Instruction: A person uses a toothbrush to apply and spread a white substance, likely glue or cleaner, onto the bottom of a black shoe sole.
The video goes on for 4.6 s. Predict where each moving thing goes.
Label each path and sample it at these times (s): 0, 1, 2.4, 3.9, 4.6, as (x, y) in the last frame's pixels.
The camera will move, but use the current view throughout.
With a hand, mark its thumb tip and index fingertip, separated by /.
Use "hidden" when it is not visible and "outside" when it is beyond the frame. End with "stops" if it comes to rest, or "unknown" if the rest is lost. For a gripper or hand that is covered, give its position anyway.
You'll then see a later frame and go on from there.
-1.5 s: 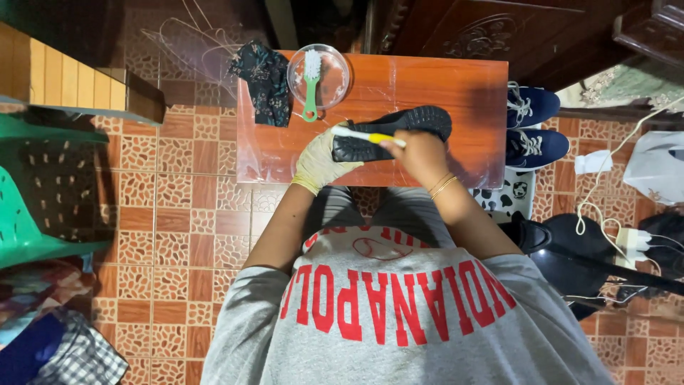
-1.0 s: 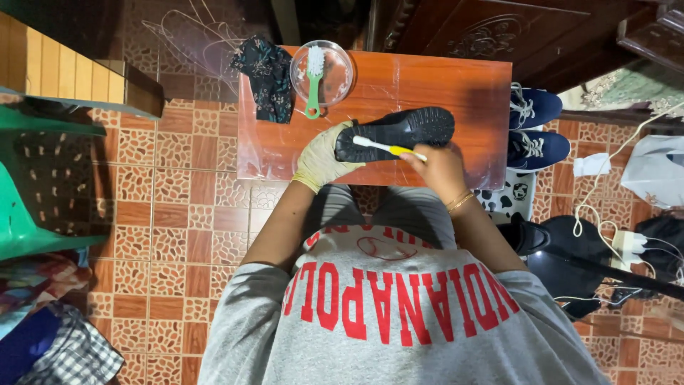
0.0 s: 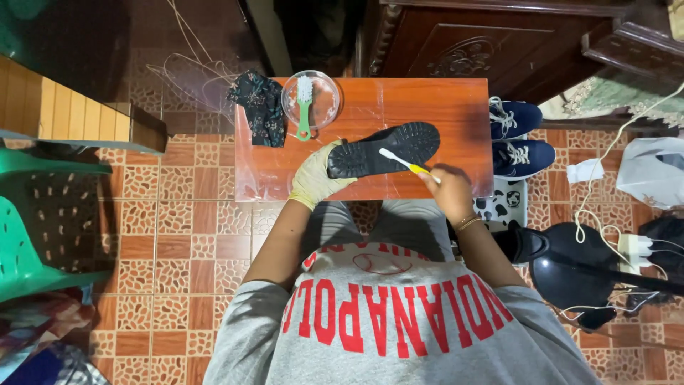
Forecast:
yellow and white toothbrush: (417, 169) (454, 188) (436, 155) (389, 168) (380, 158)
left hand: (352, 179)/(341, 154) (354, 181)/(343, 146) (355, 178)/(343, 146) (350, 183)/(333, 134) (350, 182)/(334, 137)
right hand: (417, 175)/(427, 178) (459, 197)/(462, 200) (435, 161)/(438, 161) (393, 175)/(402, 172) (385, 165)/(393, 165)

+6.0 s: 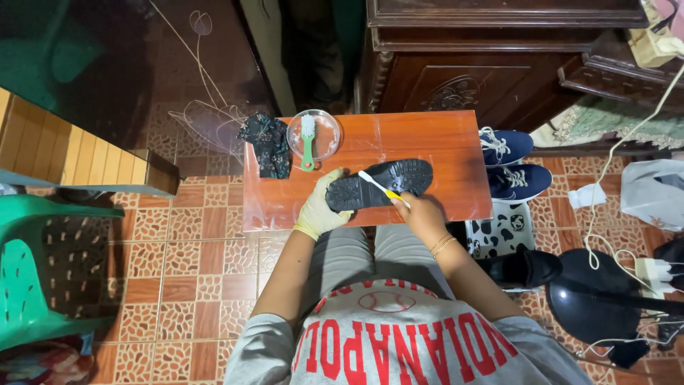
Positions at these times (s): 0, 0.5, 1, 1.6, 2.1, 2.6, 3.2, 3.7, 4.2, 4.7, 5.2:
yellow and white toothbrush: (391, 195) (387, 192) (380, 196) (372, 193) (367, 198) (375, 188) (379, 188) (371, 199) (373, 194) (376, 194) (366, 201)
right hand: (393, 202)/(401, 204) (391, 201)/(399, 201) (384, 203)/(392, 200) (377, 202)/(385, 193) (372, 206)/(378, 198) (380, 197)/(388, 191) (384, 197)/(392, 191) (376, 206)/(381, 198) (378, 204)/(384, 194) (381, 204)/(389, 195) (373, 211)/(379, 201)

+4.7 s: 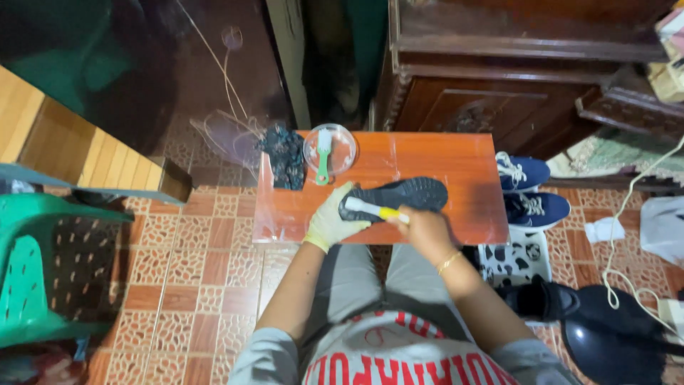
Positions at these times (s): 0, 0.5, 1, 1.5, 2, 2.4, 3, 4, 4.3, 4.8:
yellow and white toothbrush: (387, 213) (377, 219) (399, 209) (392, 228) (431, 209) (429, 216) (428, 223) (429, 209) (429, 212) (419, 224)
right hand: (392, 223)/(400, 215) (383, 230)/(390, 220) (400, 220)/(411, 216) (394, 237)/(405, 230) (429, 219)/(443, 216) (430, 229)/(442, 228) (428, 230)/(437, 234) (434, 221)/(429, 201) (439, 227)/(431, 207) (426, 234)/(417, 216)

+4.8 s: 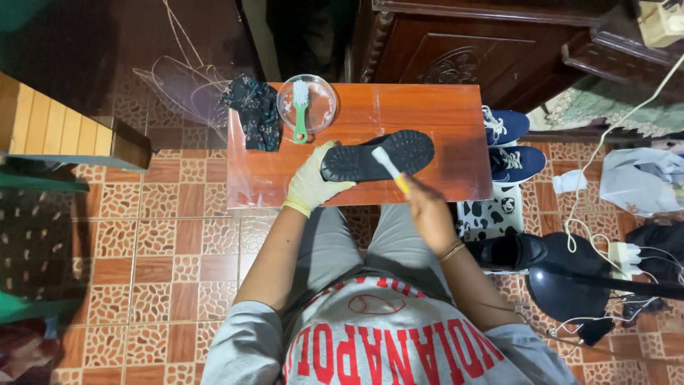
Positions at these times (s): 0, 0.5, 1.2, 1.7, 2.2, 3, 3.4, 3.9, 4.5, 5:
black shoe: (377, 157) (377, 158) (379, 157) (381, 157) (382, 156) (380, 155) (359, 144) (364, 144) (369, 142) (371, 143)
yellow and white toothbrush: (402, 183) (426, 179) (438, 167) (421, 167) (409, 168) (413, 169) (395, 144) (353, 116) (444, 150) (411, 168)
left hand: (354, 186)/(333, 143) (349, 185)/(335, 148) (347, 184)/(333, 149) (349, 182)/(334, 153) (351, 182)/(337, 147) (354, 180)/(333, 138) (332, 173)/(308, 133) (326, 173)/(320, 138) (345, 178)/(322, 132) (346, 172)/(334, 139)
right hand: (409, 193)/(399, 175) (429, 188)/(424, 169) (440, 178)/(437, 157) (425, 180)/(422, 160) (414, 181)/(408, 164) (419, 184)/(415, 163) (399, 157)/(394, 140) (358, 119)/(356, 119) (447, 162)/(447, 152) (414, 181)/(408, 166)

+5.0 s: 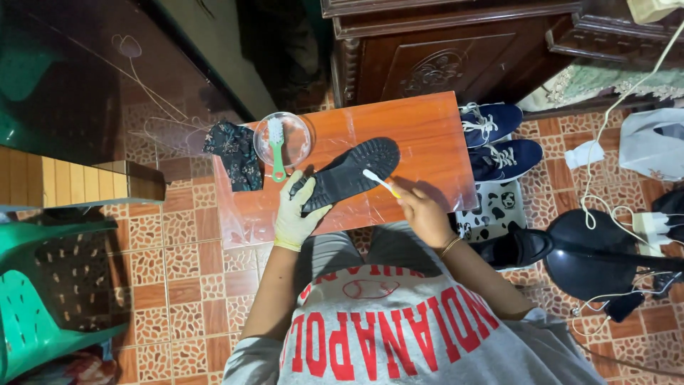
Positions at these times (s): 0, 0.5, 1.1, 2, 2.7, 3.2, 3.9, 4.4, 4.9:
yellow and white toothbrush: (393, 190) (417, 179) (414, 196) (403, 204) (395, 201) (334, 144) (408, 171) (404, 192) (411, 186)
right hand: (398, 202)/(389, 189) (418, 188)/(412, 173) (414, 206)/(410, 192) (408, 212)/(401, 199) (400, 210)/(391, 195) (342, 150)/(336, 141) (405, 174)/(403, 170) (398, 195)/(401, 192) (404, 186)/(408, 183)

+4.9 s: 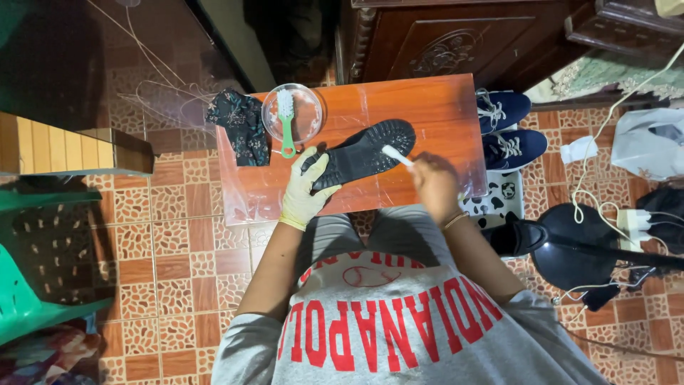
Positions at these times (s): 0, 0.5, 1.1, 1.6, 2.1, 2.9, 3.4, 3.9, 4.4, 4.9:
yellow and white toothbrush: (419, 170) (407, 167) (414, 144) (341, 114) (413, 131) (414, 146) (398, 156) (415, 152) (419, 158) (426, 155)
right hand: (412, 170)/(416, 167) (395, 166)/(400, 165) (401, 139)/(408, 141) (339, 117)/(330, 111) (414, 140)/(408, 119) (417, 152)/(410, 131) (399, 159)/(391, 144) (417, 159)/(410, 137) (421, 164)/(413, 143) (425, 158)/(420, 136)

